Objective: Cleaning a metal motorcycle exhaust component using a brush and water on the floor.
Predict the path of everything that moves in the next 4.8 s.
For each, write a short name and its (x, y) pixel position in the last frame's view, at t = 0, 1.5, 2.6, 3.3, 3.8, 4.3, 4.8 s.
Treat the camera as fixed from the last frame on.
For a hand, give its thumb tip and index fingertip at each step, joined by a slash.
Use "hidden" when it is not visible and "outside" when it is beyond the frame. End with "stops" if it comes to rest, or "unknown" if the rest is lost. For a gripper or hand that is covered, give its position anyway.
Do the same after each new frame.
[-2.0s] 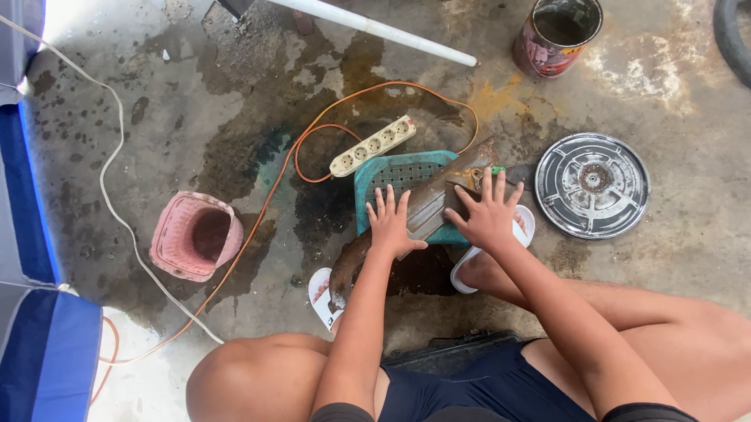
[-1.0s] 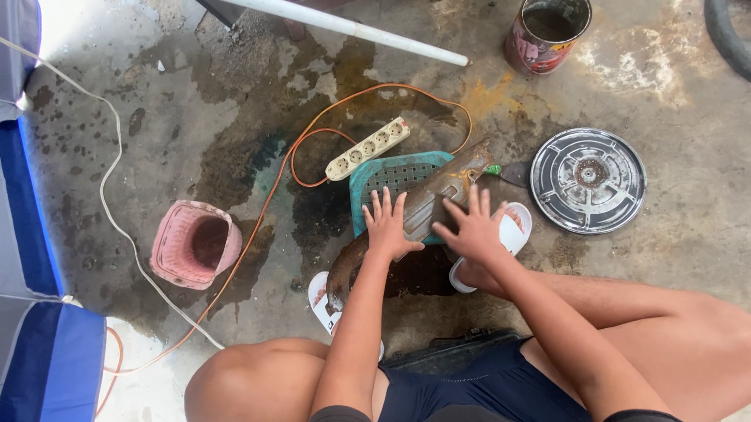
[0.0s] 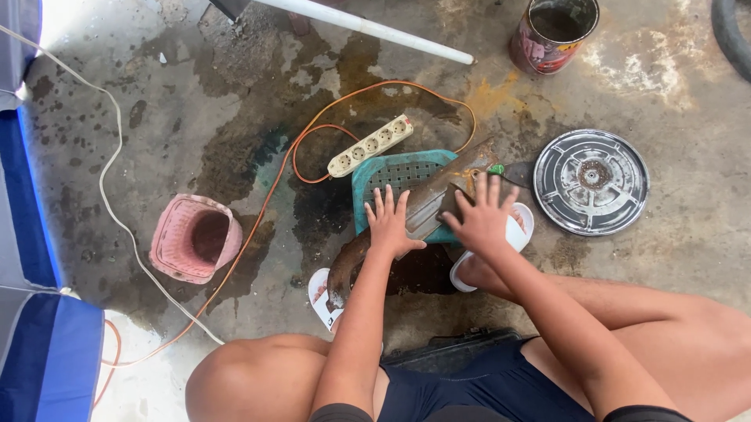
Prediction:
dark folded sandpaper piece: (455, 204) (459, 204) (438, 215) (453, 207) stops
right hand: (444, 214)/(458, 195) (476, 212)/(455, 189) (445, 214)/(446, 190) (471, 220)/(458, 190) (477, 223)/(455, 191) (476, 221)/(453, 187) (477, 210)/(455, 184)

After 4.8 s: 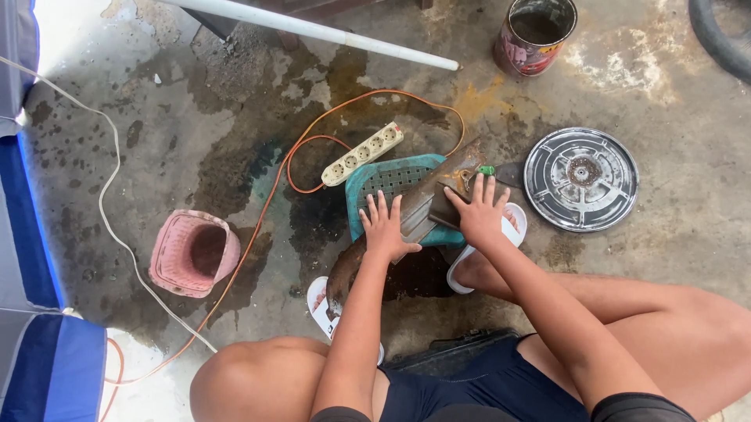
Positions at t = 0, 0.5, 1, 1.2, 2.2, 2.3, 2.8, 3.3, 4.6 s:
dark folded sandpaper piece: (448, 206) (442, 211) (435, 223) (437, 221) (442, 211) stops
right hand: (470, 213)/(448, 188) (463, 217)/(443, 194) (455, 228)/(432, 205) (458, 221)/(440, 197) (462, 218)/(441, 195) (469, 216)/(445, 193) (470, 222)/(447, 191) (472, 223)/(447, 196) (460, 215)/(445, 189)

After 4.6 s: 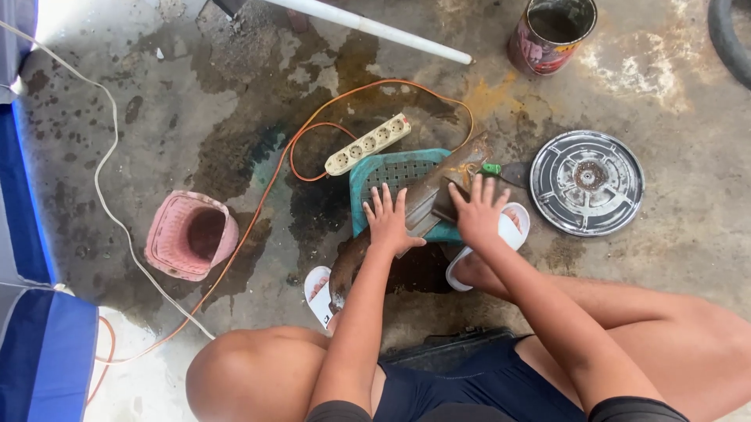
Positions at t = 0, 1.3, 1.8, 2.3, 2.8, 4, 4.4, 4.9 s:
dark folded sandpaper piece: (449, 204) (450, 205) (448, 206) (436, 213) (443, 205) (435, 203) (441, 205) (441, 205)
left hand: (422, 243)/(401, 188) (422, 244)/(400, 191) (421, 242)/(399, 188) (423, 243)/(399, 189) (416, 226)/(399, 191) (400, 240)/(388, 226) (405, 249)/(394, 231) (408, 253)/(396, 234)
right hand: (465, 211)/(451, 184) (474, 217)/(455, 186) (470, 229)/(453, 187) (449, 220)/(438, 196) (460, 211)/(448, 186) (455, 207)/(437, 185) (461, 218)/(444, 185) (460, 227)/(450, 183)

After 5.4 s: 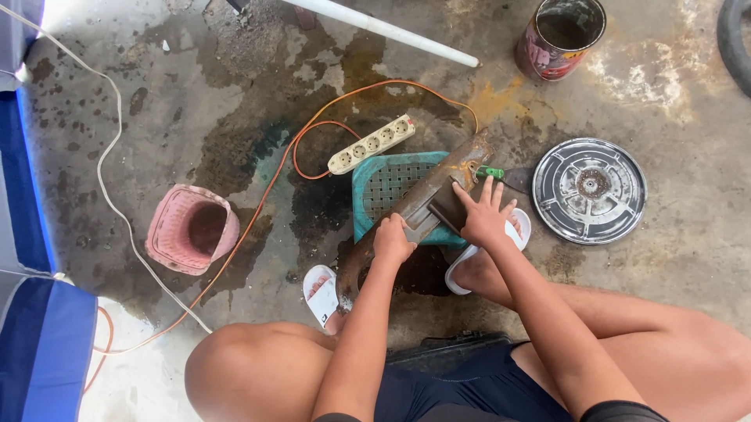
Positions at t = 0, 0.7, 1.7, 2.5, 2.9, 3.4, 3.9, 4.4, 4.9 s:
right hand: (466, 230)/(459, 184) (461, 233)/(451, 187) (464, 202)/(457, 184) (441, 209)/(435, 203) (448, 205)/(445, 198) (447, 193)/(447, 180) (441, 207)/(440, 186) (443, 203)/(445, 181) (442, 205)/(446, 181)

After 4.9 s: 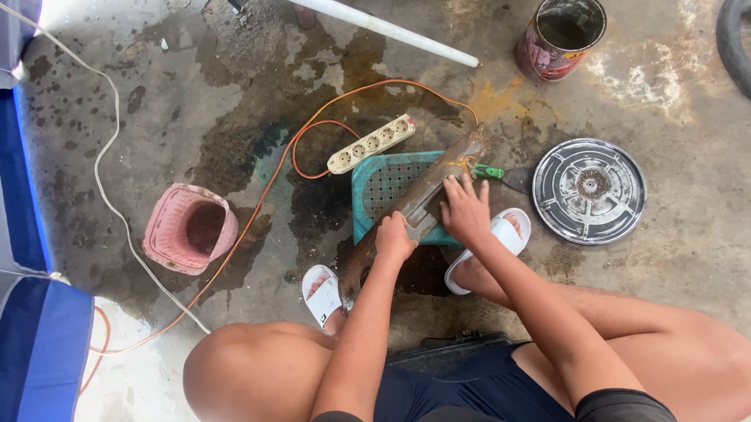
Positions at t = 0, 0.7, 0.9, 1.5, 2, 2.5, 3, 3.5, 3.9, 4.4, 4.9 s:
right hand: (441, 203)/(445, 179) (442, 207)/(448, 180) (436, 213)/(440, 186) (439, 202)/(444, 180) (440, 202)/(445, 180) (432, 208)/(440, 184) (431, 211)/(442, 184) (431, 209)/(445, 184) (424, 222)/(436, 193) (424, 220)/(439, 190) (430, 213)/(448, 181)

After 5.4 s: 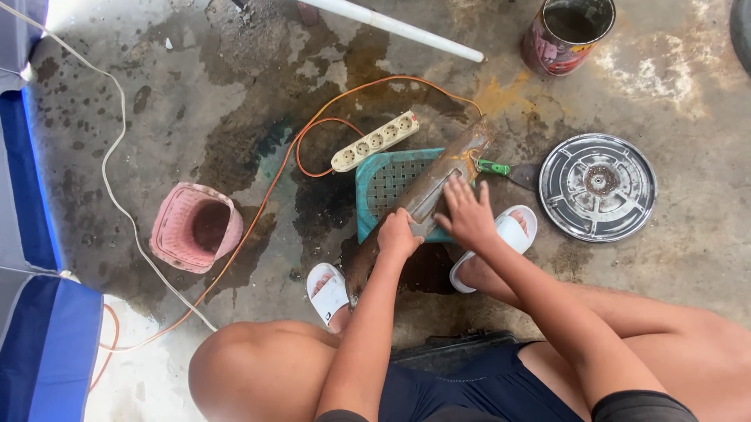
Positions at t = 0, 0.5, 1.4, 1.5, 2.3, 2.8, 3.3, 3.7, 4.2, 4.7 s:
right hand: (434, 216)/(447, 183) (427, 224)/(443, 189) (432, 216)/(446, 183) (436, 208)/(450, 174) (433, 204)/(442, 176) (430, 207)/(440, 174) (435, 212)/(449, 181) (442, 202)/(452, 175) stops

